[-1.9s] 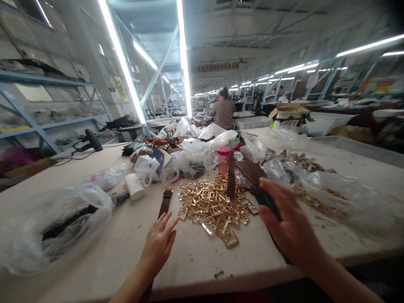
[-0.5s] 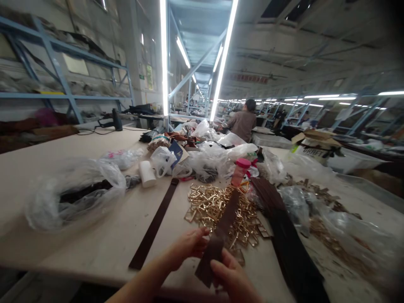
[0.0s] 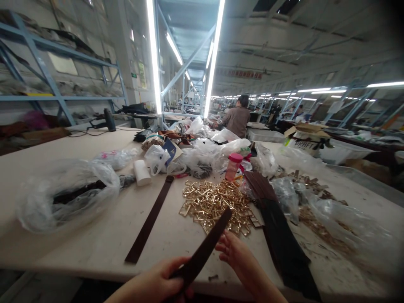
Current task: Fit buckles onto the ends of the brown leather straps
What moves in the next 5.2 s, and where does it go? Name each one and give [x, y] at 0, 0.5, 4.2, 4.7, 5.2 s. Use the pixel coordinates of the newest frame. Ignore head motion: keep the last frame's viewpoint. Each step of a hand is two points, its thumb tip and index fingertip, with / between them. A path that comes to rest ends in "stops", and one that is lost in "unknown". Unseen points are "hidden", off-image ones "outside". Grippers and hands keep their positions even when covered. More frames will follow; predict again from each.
brown leather strap: [202, 254] [177, 262] [258, 216] [247, 237] [237, 257]
clear plastic bag of leather loops: [69, 194] [69, 194] [334, 204] [346, 248] [346, 248]
left hand: [187, 283]/[199, 264] [187, 257]/[190, 248] [297, 174]/[280, 178] unknown
right hand: [224, 230]/[219, 231] [197, 242]/[194, 241] outside outside [323, 229]/[323, 230]

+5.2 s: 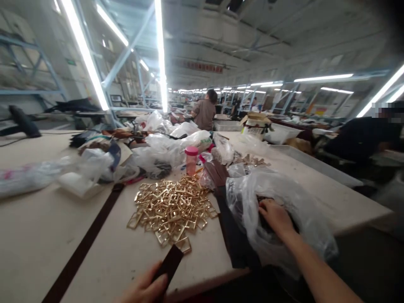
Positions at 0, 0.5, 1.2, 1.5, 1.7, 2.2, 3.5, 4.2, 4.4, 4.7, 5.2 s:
brown leather strap: [163, 276] outside outside outside outside outside outside outside outside outside outside
small brown leather loop: hidden [179, 239] [156, 256] [156, 270] [173, 256] [172, 265] [181, 263] [177, 262] [178, 262] [177, 261] [173, 273]
left hand: [170, 271]/[172, 265] [152, 273]/[161, 269] [137, 292]/[150, 291] [137, 302]/outside outside unknown
right hand: [261, 207]/[261, 208] [181, 244]/[178, 245] [157, 260]/[161, 259] [153, 274]/[155, 270] [169, 257]/[175, 253] [171, 267]/[179, 259] [181, 257]/[187, 246] [180, 265]/[181, 243] [181, 264]/[182, 243] [179, 263]/[181, 245] [175, 267]/[177, 268]

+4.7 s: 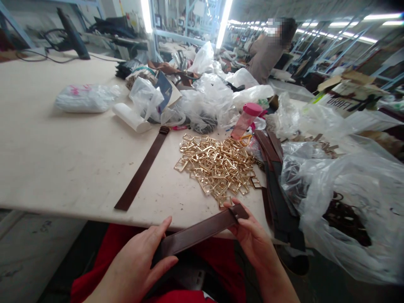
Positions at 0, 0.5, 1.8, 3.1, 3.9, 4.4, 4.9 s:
brown leather strap: [196, 234] [188, 253] [198, 225] [193, 229] [190, 223] [187, 227] [193, 230]
small brown leather loop: [233, 214] [226, 220] hidden hidden hidden hidden hidden
gold metal buckle: hidden hidden [228, 201] [216, 202] [199, 209] [197, 213] [201, 215]
left hand: [169, 251]/[169, 219] [172, 264]/[178, 268] [209, 219]/[207, 225] [202, 223]/[201, 223] [207, 216]/[203, 213] [206, 216]/[204, 216] [211, 214]/[208, 216]
right hand: [240, 218]/[235, 201] [230, 217]/[227, 217] [231, 202]/[229, 203] [228, 204]/[227, 207] [212, 207]/[208, 202] [209, 208]/[206, 207] [211, 209]/[210, 211]

